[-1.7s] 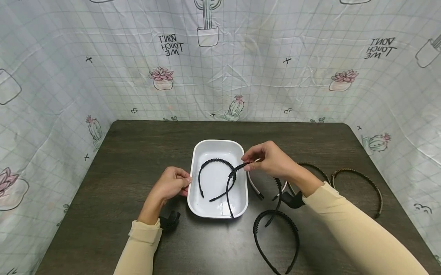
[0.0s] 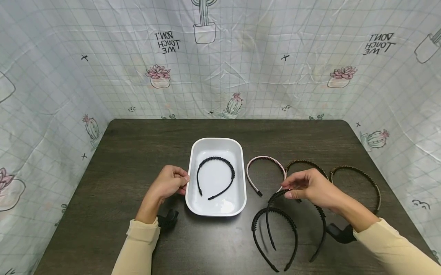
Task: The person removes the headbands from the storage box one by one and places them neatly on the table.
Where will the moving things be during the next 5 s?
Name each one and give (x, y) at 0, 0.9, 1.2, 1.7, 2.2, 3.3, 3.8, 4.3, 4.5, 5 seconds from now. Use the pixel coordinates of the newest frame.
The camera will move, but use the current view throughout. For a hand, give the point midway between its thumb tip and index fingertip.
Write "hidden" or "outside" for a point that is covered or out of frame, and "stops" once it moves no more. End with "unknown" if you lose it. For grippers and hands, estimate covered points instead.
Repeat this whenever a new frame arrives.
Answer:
large black toothed headband: (296, 221) (317, 233) (324, 236) (330, 239) (330, 244) (329, 243) stops
right hand: (290, 190) (310, 205) (317, 207) (322, 210) (321, 216) (319, 217) stops

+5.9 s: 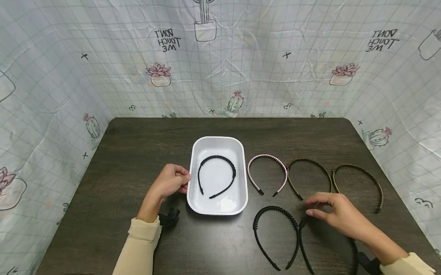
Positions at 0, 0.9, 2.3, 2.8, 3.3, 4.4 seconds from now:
right hand: (311, 208) (297, 200) (257, 185) (244, 177) (234, 169) (216, 152)

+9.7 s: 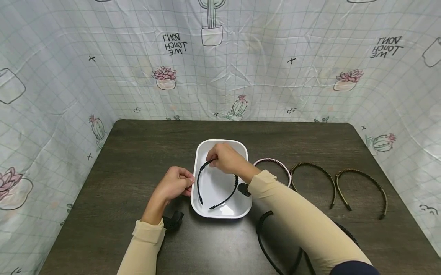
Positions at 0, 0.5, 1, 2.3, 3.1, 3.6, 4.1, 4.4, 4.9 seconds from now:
thin black toothed headband: (218, 182) (220, 182) (226, 181) (262, 193) (286, 203) (300, 209) (317, 216) (326, 220) (344, 224)
right hand: (217, 164) (219, 161) (225, 162) (258, 170) (278, 179) (290, 184) (306, 190) (316, 194) (332, 198)

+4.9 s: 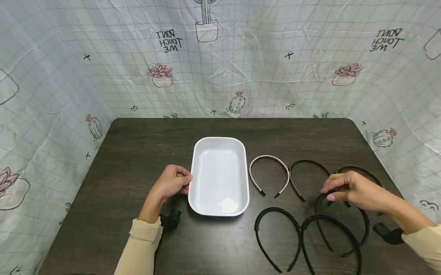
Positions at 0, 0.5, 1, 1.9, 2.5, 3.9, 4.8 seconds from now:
thin black toothed headband: (342, 222) (360, 228) (378, 236) (392, 245) (389, 248) stops
right hand: (330, 195) (343, 201) (357, 210) (372, 224) (370, 226) (365, 220) unknown

